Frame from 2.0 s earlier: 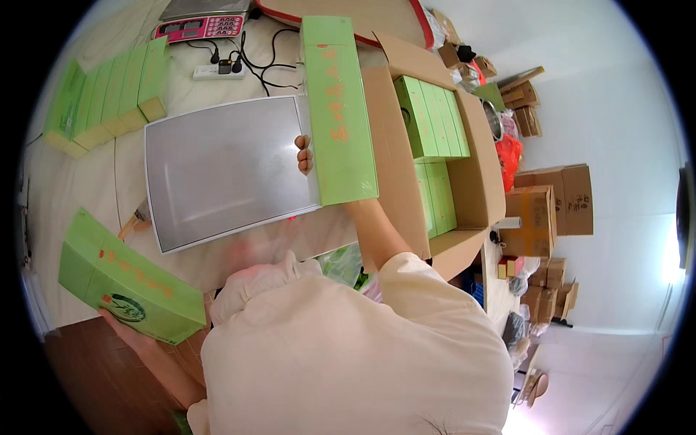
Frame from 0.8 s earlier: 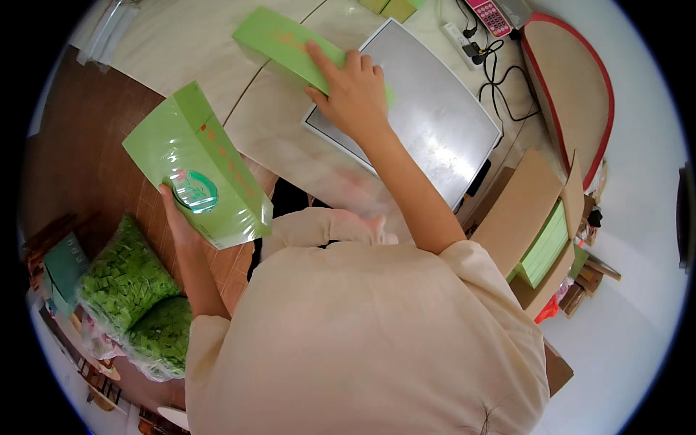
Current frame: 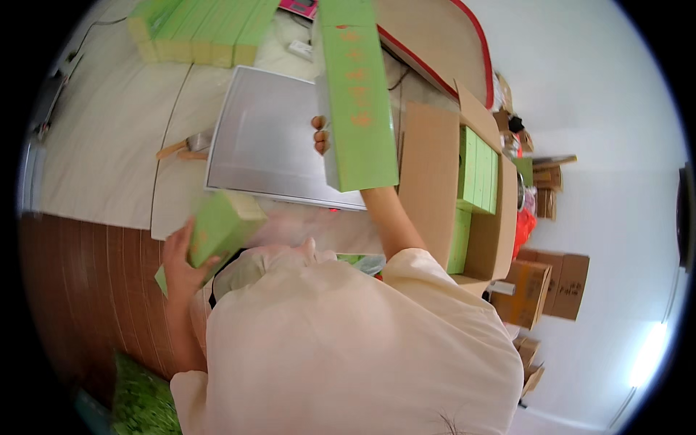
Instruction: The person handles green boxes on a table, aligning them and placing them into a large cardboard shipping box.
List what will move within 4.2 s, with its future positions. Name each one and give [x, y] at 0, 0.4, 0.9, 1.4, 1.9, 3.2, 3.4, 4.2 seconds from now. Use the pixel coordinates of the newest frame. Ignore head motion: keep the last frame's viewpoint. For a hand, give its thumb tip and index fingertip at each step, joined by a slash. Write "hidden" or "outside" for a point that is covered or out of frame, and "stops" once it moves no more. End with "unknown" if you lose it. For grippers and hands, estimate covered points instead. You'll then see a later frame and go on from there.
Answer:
green tea box: [357, 96] [332, 126] [315, 166] [295, 138] [278, 92] [333, 188] [312, 180] [306, 162]
green tea box: [215, 234] [251, 235] [249, 228] stops
left hand: [217, 259]/[192, 218] [259, 252]/[267, 219] [258, 250]/[265, 218] [211, 239]/[205, 224] [211, 247]/[208, 233] [318, 191]/[295, 173] [293, 185]/[272, 171] [298, 186]/[266, 175]
right hand: [353, 113]/[331, 107] [367, 128]/[346, 131] [335, 162]/[330, 138] [302, 174]/[297, 132] [273, 110]/[278, 71] [360, 173]/[336, 173] [370, 163]/[350, 160] [314, 204]/[320, 141]

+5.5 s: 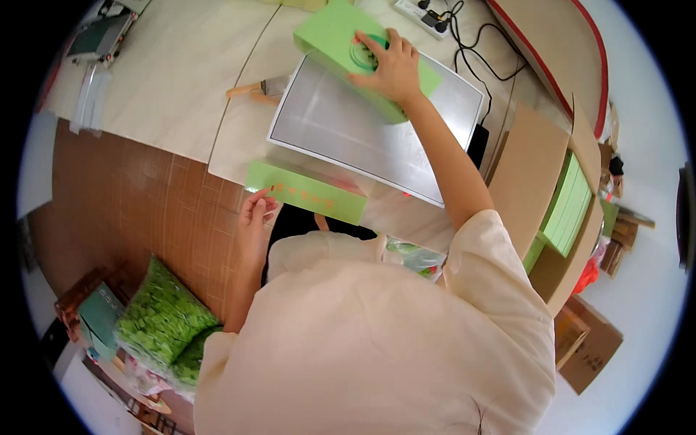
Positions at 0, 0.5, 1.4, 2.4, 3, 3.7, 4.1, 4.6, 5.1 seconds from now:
green tea box: [364, 60] [414, 175] [501, 214] [572, 199] [556, 181] [560, 194] stops
green tea box: [307, 192] [307, 192] [307, 192] [307, 192] [307, 192] [305, 191] [394, 144] [392, 138] [352, 42]
left hand: [259, 199]/[265, 191] [290, 178]/[296, 169] [493, 204]/[469, 146] [408, 167]/[409, 153] [317, 168]/[320, 160] [222, 206]/[224, 195] [239, 177]/[244, 168] [246, 178]/[252, 170] [239, 183]/[243, 175]
right hand: [354, 79]/[360, 39] [399, 201]/[417, 160] [507, 223]/[488, 205] [570, 191]/[586, 189] [555, 166]/[555, 163] [324, 210]/[309, 173] [422, 140]/[417, 116] [390, 176]/[398, 123] [352, 65]/[351, 26]

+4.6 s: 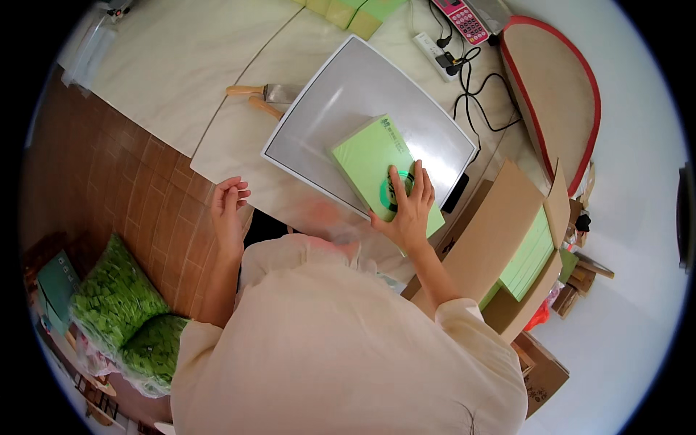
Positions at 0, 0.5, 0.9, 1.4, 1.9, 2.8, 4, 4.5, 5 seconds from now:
green tea box: [386, 179] [366, 68] [378, 108] [401, 214] [406, 234] [404, 204] [412, 215] [367, 207] [370, 164]
left hand: [232, 186]/[239, 179] [222, 187]/[227, 180] [224, 184]/[229, 175] [245, 180]/[254, 172] [373, 209]/[360, 171] [327, 165]/[311, 131] [380, 152]/[384, 124] [348, 182]/[331, 145] [324, 140]/[304, 115]
right hand: [373, 212]/[394, 165] [364, 95]/[375, 55] [369, 136]/[381, 94] [389, 232]/[421, 192] [419, 210]/[399, 195] [390, 227]/[443, 191] [376, 213]/[414, 185] [407, 195]/[383, 184] [428, 218]/[463, 197]

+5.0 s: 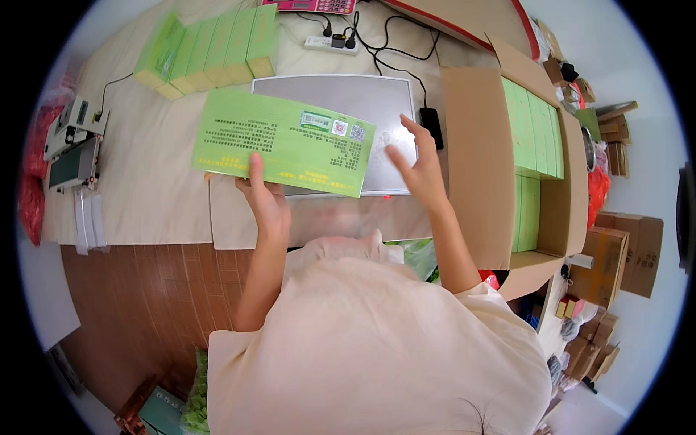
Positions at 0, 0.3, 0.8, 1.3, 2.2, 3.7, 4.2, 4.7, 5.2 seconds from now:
green tea box: [285, 144] [320, 133] [358, 165] [329, 138] [336, 153] [557, 226] [566, 214] [544, 214] [542, 213]
left hand: [259, 155]/[248, 153] [303, 156]/[279, 157] [304, 212]/[314, 215] [280, 227]/[290, 227] [289, 244]/[296, 240] [482, 216]/[485, 210] [409, 186]/[413, 183] [402, 178]/[402, 176] [360, 181]/[360, 179]
right hand: [383, 153]/[401, 117] [336, 186]/[337, 114] [372, 199]/[352, 158] [350, 172]/[326, 133] [343, 182]/[323, 143] [572, 247]/[572, 232] [567, 221]/[581, 213] [538, 225]/[555, 211] [534, 227]/[557, 218]

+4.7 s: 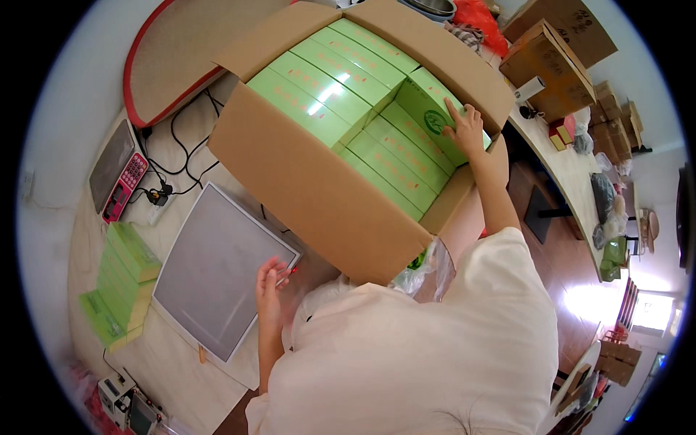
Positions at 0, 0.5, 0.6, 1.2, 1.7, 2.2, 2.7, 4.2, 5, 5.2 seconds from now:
green tea box: [358, 57] [358, 57] [358, 57] [358, 57] [358, 57] [358, 57] [358, 57] [340, 72] [361, 61] [372, 61]
left hand: [272, 269]/[277, 259] [255, 300]/[259, 291] [257, 301]/[261, 293] [260, 270]/[263, 265] [264, 277]/[267, 272] [267, 289]/[270, 282] [266, 278]/[269, 272] [263, 284]/[268, 277] [254, 284]/[260, 279] [257, 279]/[262, 273]
right hand: [448, 127]/[448, 99] [447, 132]/[458, 100] [450, 130]/[461, 100] [393, 86]/[396, 74] [368, 84]/[381, 70] [376, 86]/[380, 69] [388, 102]/[403, 82] [326, 52]/[333, 38] [319, 45]/[328, 27] [345, 36]/[354, 15]

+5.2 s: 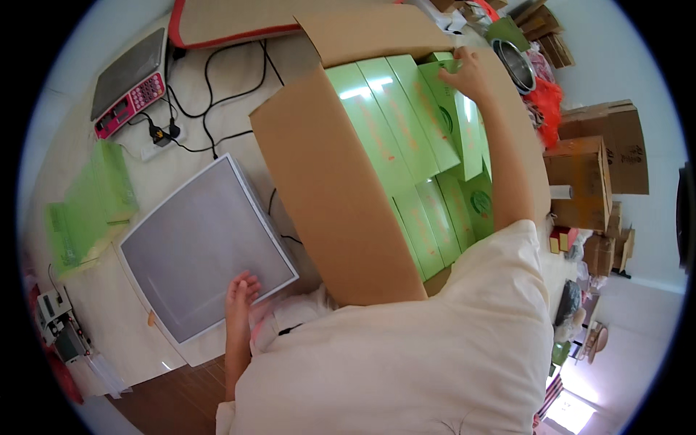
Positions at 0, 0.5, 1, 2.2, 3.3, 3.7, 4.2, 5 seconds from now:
green tea box: [457, 116] [517, 225] [277, 347] [300, 411] [553, 220] [500, 180] [432, 92] [374, 125]
left hand: [241, 281]/[247, 273] [298, 227]/[333, 205] [222, 284]/[225, 271] [224, 304]/[258, 294] [371, 268]/[374, 231] [273, 262]/[277, 246] [243, 285]/[246, 274] [98, 320]/[92, 314]
right hand: [440, 71]/[458, 54] [574, 314]/[589, 306] [323, 352]/[327, 339] [461, 270]/[416, 242] [514, 233]/[552, 204] [494, 190]/[514, 164] [429, 89]/[428, 83] [139, 164]/[135, 147]

